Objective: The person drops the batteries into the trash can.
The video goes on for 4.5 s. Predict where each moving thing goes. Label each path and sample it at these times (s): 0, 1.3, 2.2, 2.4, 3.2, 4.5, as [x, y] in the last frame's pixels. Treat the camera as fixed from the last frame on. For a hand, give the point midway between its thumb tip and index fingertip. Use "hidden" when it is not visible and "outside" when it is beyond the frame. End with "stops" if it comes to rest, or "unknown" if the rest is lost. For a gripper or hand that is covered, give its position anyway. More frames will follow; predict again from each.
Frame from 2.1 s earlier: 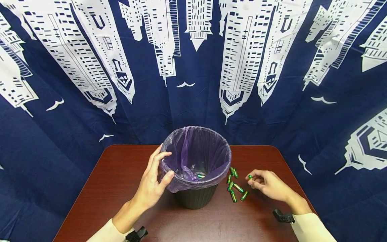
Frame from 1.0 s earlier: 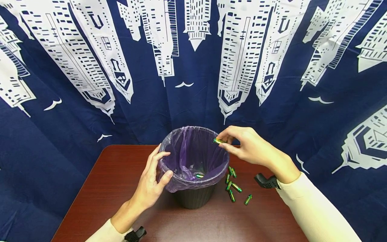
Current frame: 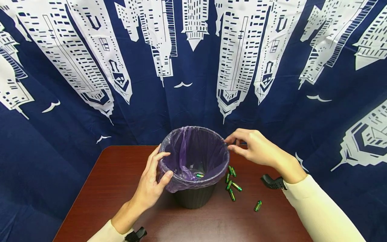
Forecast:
green and gold battery: [258, 206] [269, 215] [260, 206] [258, 205] [254, 198] [247, 180]
right hand: [232, 146] [272, 214] [264, 207] [263, 206] [258, 199] [251, 182]

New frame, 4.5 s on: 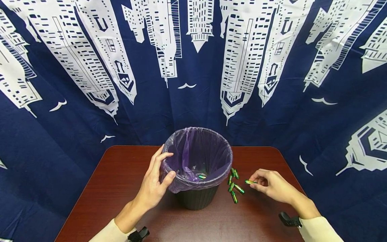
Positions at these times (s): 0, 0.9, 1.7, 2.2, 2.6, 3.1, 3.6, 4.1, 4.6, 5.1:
green and gold battery: [250, 182] [243, 160] [234, 140] [218, 137] [205, 133] [196, 134] [194, 173] stops
right hand: [254, 184] [248, 164] [240, 143] [224, 139] [211, 135] [201, 136] [201, 135] [211, 134] [224, 137] [237, 145]

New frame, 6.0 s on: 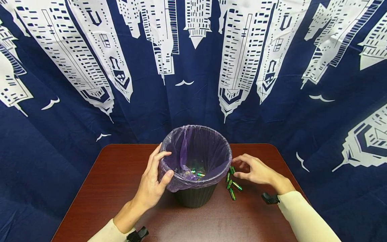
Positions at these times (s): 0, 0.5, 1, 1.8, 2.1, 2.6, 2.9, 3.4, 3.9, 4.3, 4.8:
green and gold battery: [237, 186] [237, 186] [237, 185] [239, 182] [239, 180] [238, 175] [237, 171] [237, 163] [238, 151] [235, 144] [229, 138]
right hand: [238, 169] [237, 181] [239, 185] [243, 183] [242, 181] [243, 176] [242, 172] [241, 165] [241, 152] [239, 145] [232, 140]

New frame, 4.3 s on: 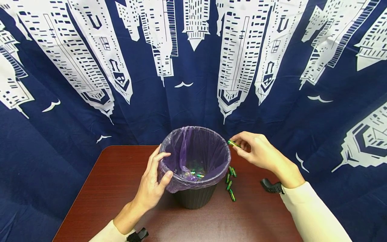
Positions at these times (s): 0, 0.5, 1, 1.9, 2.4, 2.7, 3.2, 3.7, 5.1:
green and gold battery: [233, 145] [227, 139] [214, 134] [195, 141] [194, 143] [191, 173] stops
right hand: [238, 145] [231, 140] [219, 135] [202, 143] [201, 144] [201, 142] [207, 142] [214, 140] [236, 169]

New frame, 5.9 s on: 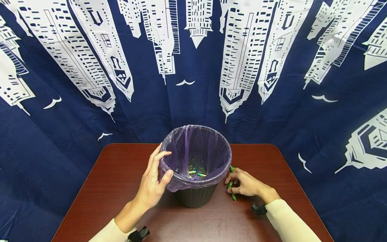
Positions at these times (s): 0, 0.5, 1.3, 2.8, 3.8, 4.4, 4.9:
green and gold battery: [230, 185] [230, 184] [233, 178] [238, 143] [218, 141] [200, 141] [199, 141]
right hand: [231, 188] [232, 188] [236, 181] [239, 146] [219, 143] [204, 143] [202, 143]

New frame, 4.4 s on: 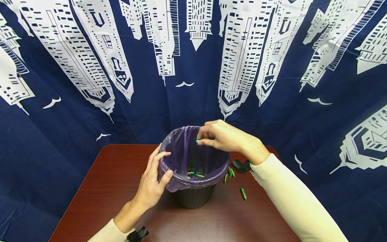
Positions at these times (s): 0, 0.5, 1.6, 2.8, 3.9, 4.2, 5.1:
green and gold battery: [243, 194] [243, 194] [243, 194] [243, 194] [246, 191] [245, 191] [243, 183]
right hand: [203, 144] [201, 143] [217, 141] [239, 169] [246, 193] [246, 193] [243, 184]

